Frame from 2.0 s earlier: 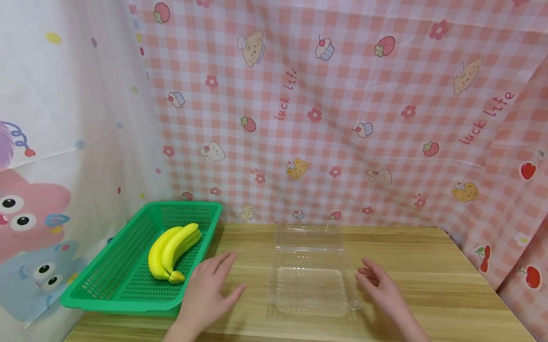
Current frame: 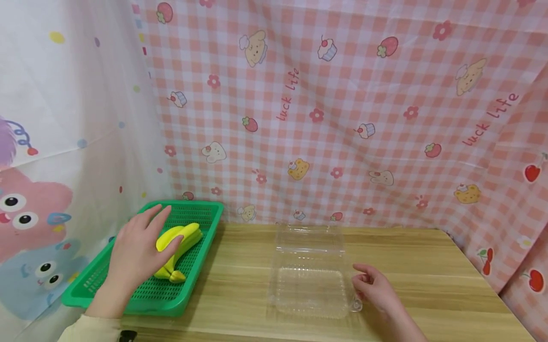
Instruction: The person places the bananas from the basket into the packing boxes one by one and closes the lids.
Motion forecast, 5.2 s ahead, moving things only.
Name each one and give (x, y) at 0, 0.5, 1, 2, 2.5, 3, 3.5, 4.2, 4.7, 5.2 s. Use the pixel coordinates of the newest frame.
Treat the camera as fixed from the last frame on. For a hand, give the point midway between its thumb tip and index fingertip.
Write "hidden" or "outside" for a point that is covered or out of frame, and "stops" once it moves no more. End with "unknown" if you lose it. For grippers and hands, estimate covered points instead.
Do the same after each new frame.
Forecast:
bunch of yellow bananas: (176, 249) (176, 249) (176, 249) (176, 249) (176, 249) (180, 245) (181, 241) (184, 227) (188, 211) (206, 203)
left hand: (180, 220) (182, 203) (184, 201) (191, 213) (196, 220) (193, 230) (195, 226) (196, 210) (202, 196) (220, 190)

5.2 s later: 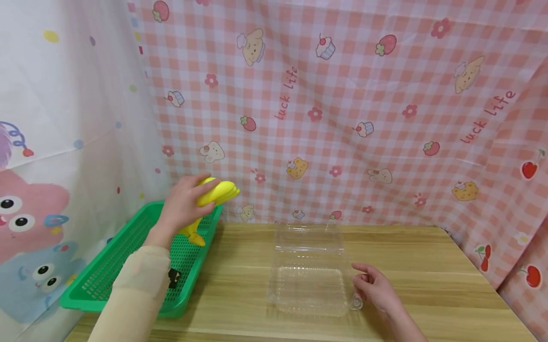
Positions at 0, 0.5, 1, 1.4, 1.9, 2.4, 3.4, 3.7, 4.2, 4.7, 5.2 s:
bunch of yellow bananas: (205, 204) (233, 206) (263, 222) (283, 234) (302, 249) (310, 266) (313, 280) stops
left hand: (218, 191) (245, 196) (276, 214) (294, 227) (315, 246) (325, 262) (327, 278) (326, 280) (329, 278) (331, 278) (320, 264)

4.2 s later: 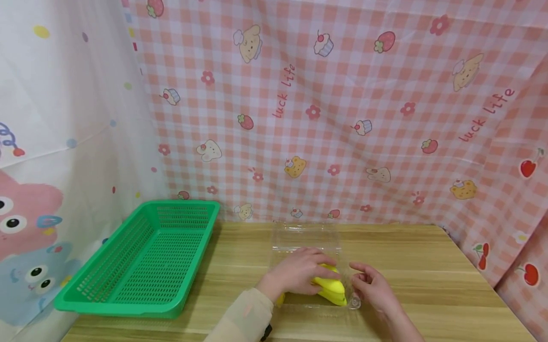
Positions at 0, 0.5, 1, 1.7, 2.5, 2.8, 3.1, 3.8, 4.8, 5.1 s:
clear plastic clamshell box: (309, 270) (309, 270) (309, 270) (309, 270) (309, 270) (309, 270) (309, 270) (309, 267) (309, 259) (309, 259)
left hand: (327, 278) (329, 277) (318, 263) (285, 237) (266, 230) (266, 230) (266, 229) (267, 227) (268, 218) (268, 219)
right hand: (346, 267) (346, 267) (348, 265) (351, 249) (346, 236) (343, 236) (341, 234) (338, 231) (341, 218) (341, 220)

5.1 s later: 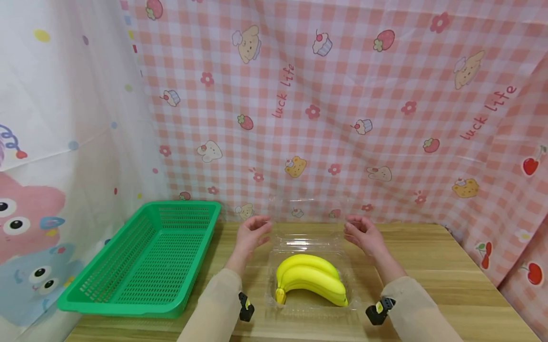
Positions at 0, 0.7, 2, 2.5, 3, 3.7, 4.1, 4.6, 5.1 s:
clear plastic clamshell box: (309, 258) (310, 265) (311, 276) stops
left hand: (269, 219) (268, 228) (267, 255) (267, 266) (266, 273) (266, 274) stops
right hand: (342, 219) (344, 229) (348, 256) (349, 264) (350, 269) (350, 270) (352, 270) (353, 274) (353, 278)

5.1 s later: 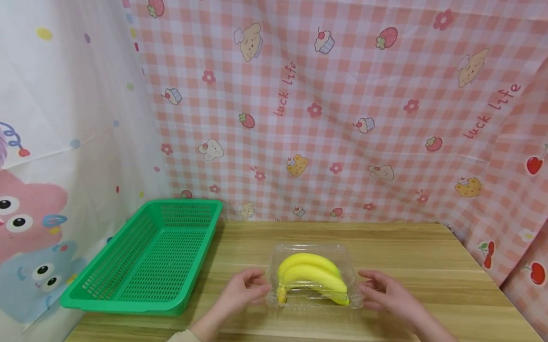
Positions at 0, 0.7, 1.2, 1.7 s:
right hand: (354, 277) (352, 282) (351, 286) (350, 287)

